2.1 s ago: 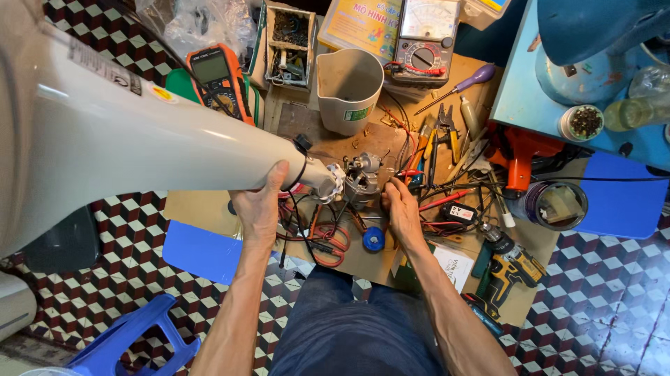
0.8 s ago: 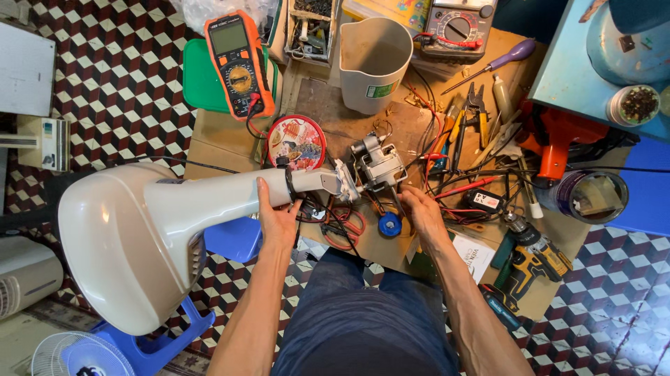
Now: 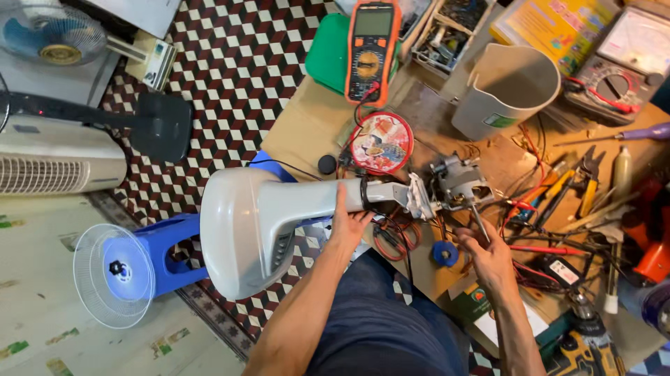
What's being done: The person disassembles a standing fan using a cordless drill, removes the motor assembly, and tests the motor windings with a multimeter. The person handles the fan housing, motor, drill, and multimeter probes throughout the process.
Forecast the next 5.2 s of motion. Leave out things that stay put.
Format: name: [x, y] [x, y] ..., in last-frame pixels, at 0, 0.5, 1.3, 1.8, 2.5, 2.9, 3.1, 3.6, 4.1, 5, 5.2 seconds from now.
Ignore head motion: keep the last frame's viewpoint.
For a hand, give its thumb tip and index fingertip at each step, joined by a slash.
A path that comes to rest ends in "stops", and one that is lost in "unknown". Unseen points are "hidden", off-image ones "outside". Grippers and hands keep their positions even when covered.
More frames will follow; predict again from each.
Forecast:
white standing fan body with exposed motor: [298, 204] [288, 195] [271, 117] [299, 110] [307, 114] [321, 121] [323, 120] [317, 118] [314, 116] [341, 112] [335, 124]
left hand: [342, 188]/[357, 191] [338, 187]/[347, 187] [343, 135]/[344, 134] [344, 130]/[351, 139] [431, 211]/[429, 207] [461, 202]/[442, 176] [465, 205]/[446, 178] [460, 212]/[444, 177] [344, 205]/[353, 207] [406, 200]/[406, 188] [413, 182]/[414, 184]
right hand: [469, 236]/[469, 223] [470, 236]/[463, 237] [442, 225]/[436, 222] [430, 227]/[423, 227] [437, 231]/[427, 238] [439, 237]/[434, 247] [441, 237]/[432, 246] [445, 235]/[445, 239] [481, 191]/[485, 200] [627, 320]/[640, 311] outside

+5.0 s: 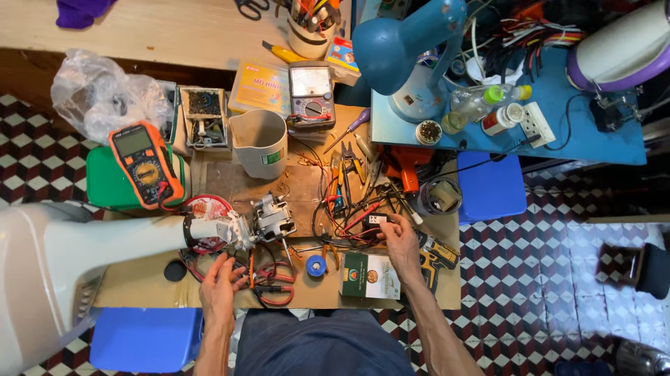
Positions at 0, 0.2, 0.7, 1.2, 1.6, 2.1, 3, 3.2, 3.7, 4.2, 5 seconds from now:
white standing fan body with exposed motor: [115, 242] [119, 255] [102, 261] [99, 264] [87, 264] [69, 267] [53, 287] [22, 316] [33, 343] [58, 326] [93, 289]
purple and white tin can: [439, 196] [439, 196] [432, 195] [345, 194] [306, 208] [291, 195] stops
left hand: [227, 263]/[225, 256] [224, 248]/[232, 249] [189, 271]/[197, 276] [189, 234]/[185, 255] [183, 215]/[202, 222] [182, 225]/[187, 248] [175, 255]/[182, 256] [151, 274]/[163, 272] [180, 263]/[182, 255] [203, 244]/[203, 239] [217, 232]/[216, 228]
right hand: [383, 224]/[389, 215] [424, 221]/[422, 220] [437, 200]/[439, 210] [363, 207]/[359, 209] [319, 211]/[319, 214] [251, 232]/[274, 219] [233, 239]/[267, 220] [224, 262]/[248, 217] [263, 238]/[269, 184] [284, 217]/[295, 173] [286, 230]/[295, 188]

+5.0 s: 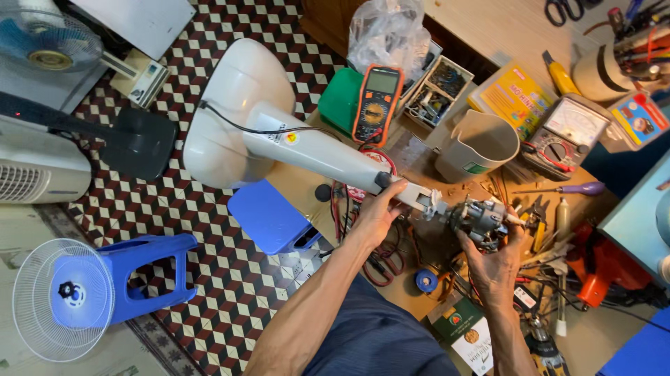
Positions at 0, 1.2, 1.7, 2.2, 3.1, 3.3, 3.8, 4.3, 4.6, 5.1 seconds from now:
white standing fan body with exposed motor: [304, 148] [302, 145] [306, 144] [326, 117] [311, 130] [316, 139] [294, 164] [274, 182] [261, 210] [249, 213]
purple and white tin can: [485, 210] [485, 210] [485, 210] [485, 210] hidden hidden hidden hidden hidden [447, 240]
left hand: [403, 185]/[399, 179] [395, 185]/[396, 180] [392, 189]/[394, 202] [434, 207]/[449, 158] [328, 139]/[327, 144] [339, 139]/[332, 150] [324, 165]/[317, 172] [297, 186]/[290, 186] [274, 209]/[283, 205] [269, 216]/[288, 207]
right hand: [461, 236]/[509, 212] [462, 229]/[516, 203] [455, 239]/[514, 210] [460, 238]/[515, 212] [455, 249]/[499, 218] [510, 236]/[511, 228] [505, 247]/[523, 232] [473, 231]/[472, 229] [467, 229]/[466, 223] [471, 234]/[476, 218]

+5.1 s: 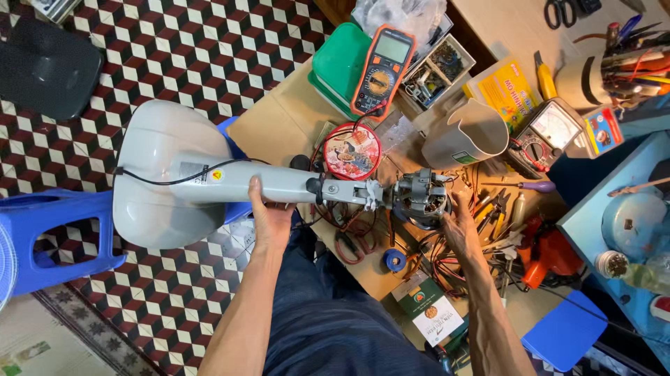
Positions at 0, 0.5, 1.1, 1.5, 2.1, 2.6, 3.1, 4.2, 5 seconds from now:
white standing fan body with exposed motor: [230, 181] [236, 180] [254, 188] [267, 176] [314, 171] [289, 175] [257, 167] [246, 172] [261, 170]
purple and white tin can: [427, 216] [436, 201] [452, 187] [438, 197] [426, 183] [422, 178] stops
left hand: [256, 184]/[271, 177] [258, 179]/[277, 186] [414, 195]/[410, 129] [419, 197]/[428, 148] [432, 199]/[445, 150] [434, 197]/[443, 151] [429, 197]/[434, 150] [391, 184]/[397, 164] [402, 166]/[413, 148]
right hand: [450, 211]/[454, 197] [462, 184]/[453, 172] [440, 178]/[446, 164] [463, 204]/[469, 200] [436, 192]/[436, 178] [438, 208]/[444, 194] [433, 227]/[444, 221] [402, 260]/[412, 252] [449, 216]/[456, 207]

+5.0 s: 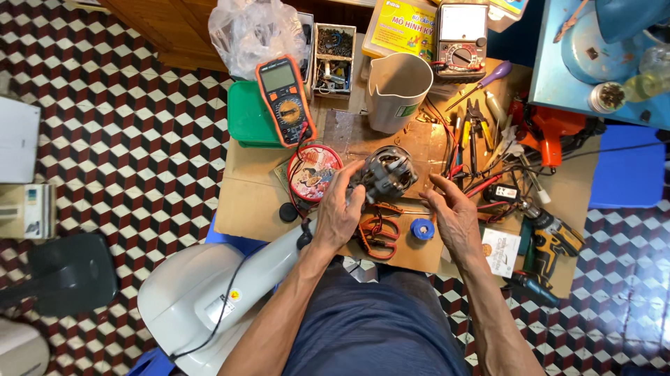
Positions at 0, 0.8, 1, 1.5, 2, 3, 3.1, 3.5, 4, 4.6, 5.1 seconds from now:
white standing fan body with exposed motor: [251, 280] [311, 238] [308, 232] [273, 235] [251, 247] [272, 292] [273, 295] [276, 308] [277, 303] [279, 297] [270, 297]
blue desk lamp: [618, 29] [618, 29] [618, 29] [618, 29] [618, 29] [618, 29] [618, 29] [618, 29] outside outside [492, 141]
left hand: [359, 186]/[358, 163] [393, 197]/[366, 163] [388, 199]/[363, 166] [385, 207]/[369, 172] [384, 203]/[364, 168] [397, 204]/[372, 169] [398, 203]/[374, 170] [398, 204]/[370, 170] [397, 204]/[369, 170] [401, 194]/[378, 163] [403, 188]/[378, 158]
right hand: [430, 192]/[433, 176] [399, 188]/[398, 161] [398, 190]/[397, 161] [402, 190]/[402, 162] [403, 191]/[402, 163] [556, 169]/[557, 151] [624, 141]/[627, 123] outside outside [656, 6]/outside [538, 120]/[527, 96]

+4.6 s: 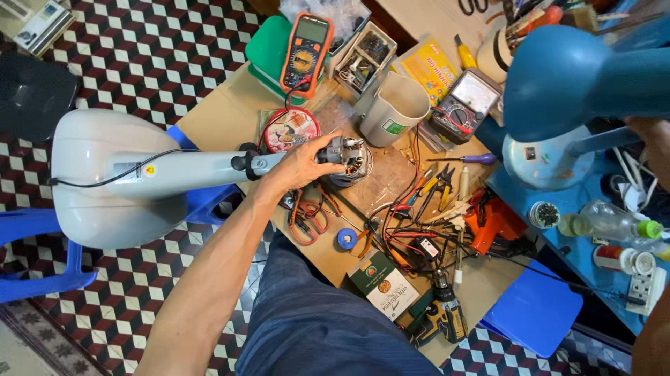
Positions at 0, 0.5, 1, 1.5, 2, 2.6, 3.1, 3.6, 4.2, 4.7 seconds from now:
white standing fan body with exposed motor: [173, 172] [165, 173] [160, 179] [165, 177] [170, 184] [162, 168] [163, 139] [168, 126] [183, 122] [190, 121]
blue desk lamp: [581, 89] [428, 130] [422, 161] [377, 199] [346, 226] [357, 175] [401, 102] [406, 100] [403, 92] [395, 87]
left hand: [340, 170]/[340, 135] [345, 168]/[343, 131] [347, 170]/[346, 134] [354, 169]/[347, 135] [352, 167]/[353, 135] [348, 162]/[343, 129] [344, 162]/[336, 122] [336, 163]/[331, 125] [337, 169]/[336, 127] [337, 170]/[337, 131]
right hand: [591, 102]/[602, 78] [473, 158]/[477, 132] [461, 189]/[469, 172] [401, 231]/[432, 168] [378, 258]/[393, 208] [379, 207]/[403, 165] [416, 148]/[433, 134] [419, 154]/[436, 141] [417, 147]/[433, 140] [404, 133]/[417, 125]

